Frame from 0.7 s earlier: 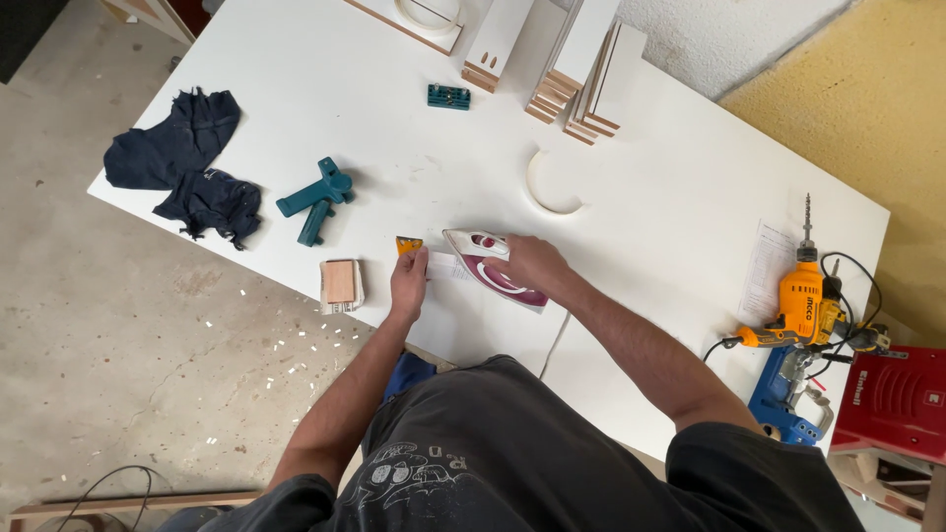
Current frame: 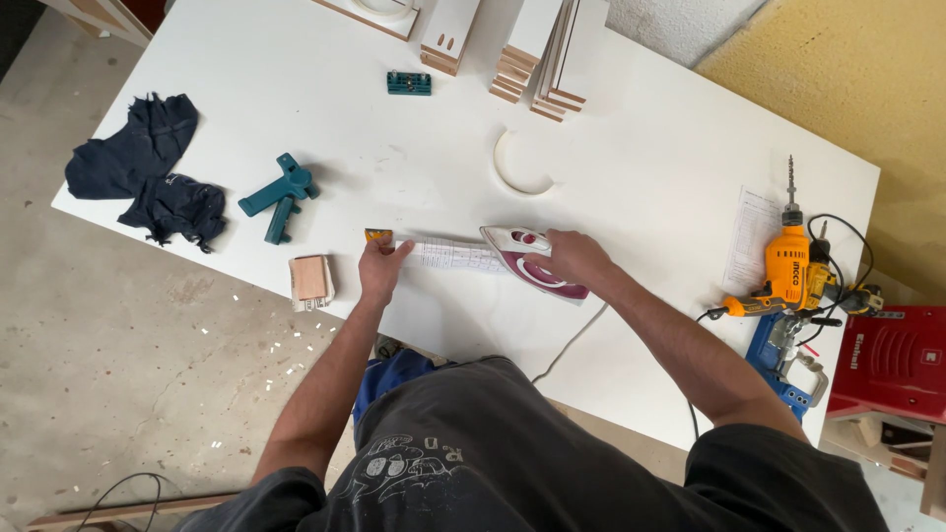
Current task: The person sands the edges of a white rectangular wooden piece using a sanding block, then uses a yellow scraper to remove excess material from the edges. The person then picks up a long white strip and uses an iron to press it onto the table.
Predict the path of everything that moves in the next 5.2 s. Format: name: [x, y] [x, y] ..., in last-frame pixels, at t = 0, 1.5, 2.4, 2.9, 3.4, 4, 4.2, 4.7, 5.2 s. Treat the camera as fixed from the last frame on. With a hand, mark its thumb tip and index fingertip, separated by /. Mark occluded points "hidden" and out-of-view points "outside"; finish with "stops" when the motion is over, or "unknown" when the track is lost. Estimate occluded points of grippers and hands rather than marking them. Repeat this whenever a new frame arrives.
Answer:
white and purple clothes iron: [535, 265] [429, 251] [510, 259] [413, 250] [412, 249] [550, 262] [609, 242] [638, 240] [622, 259]
folded printed paper strip: [458, 257] [416, 261] [442, 257] hidden hidden [464, 258] [436, 214] [408, 126] [408, 126]
left hand: [411, 243]/[389, 242] [368, 244]/[388, 246] [388, 241]/[392, 248] [368, 265]/[390, 252] [372, 265]/[390, 250] [401, 263]/[397, 262] [371, 217]/[369, 222] [314, 248]/[310, 251] [318, 272]/[289, 254]
right hand: [527, 259]/[550, 248] [418, 250]/[448, 237] [498, 258]/[524, 247] [397, 249]/[427, 235] [396, 250]/[427, 236] [543, 255]/[566, 252] [610, 254]/[629, 257] [626, 263]/[643, 267] [602, 279]/[619, 288]

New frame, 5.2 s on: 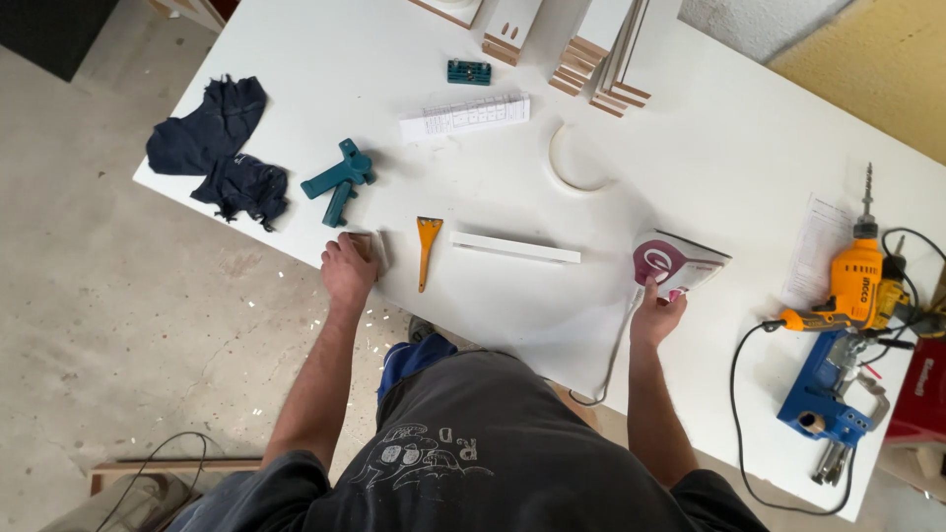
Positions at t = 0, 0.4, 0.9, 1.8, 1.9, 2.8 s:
small brown sanding block: [362, 245] [497, 290] [586, 265] [515, 244] [493, 238] [541, 262]
left hand: [370, 259]/[345, 240] [496, 310]/[496, 279] [468, 262]/[460, 235] [462, 247]/[457, 238] stops
right hand: [651, 282]/[668, 293] [498, 298]/[503, 275] [577, 283]/[589, 255] [512, 259]/[519, 239] [490, 253]/[497, 233] [540, 279]/[548, 249]

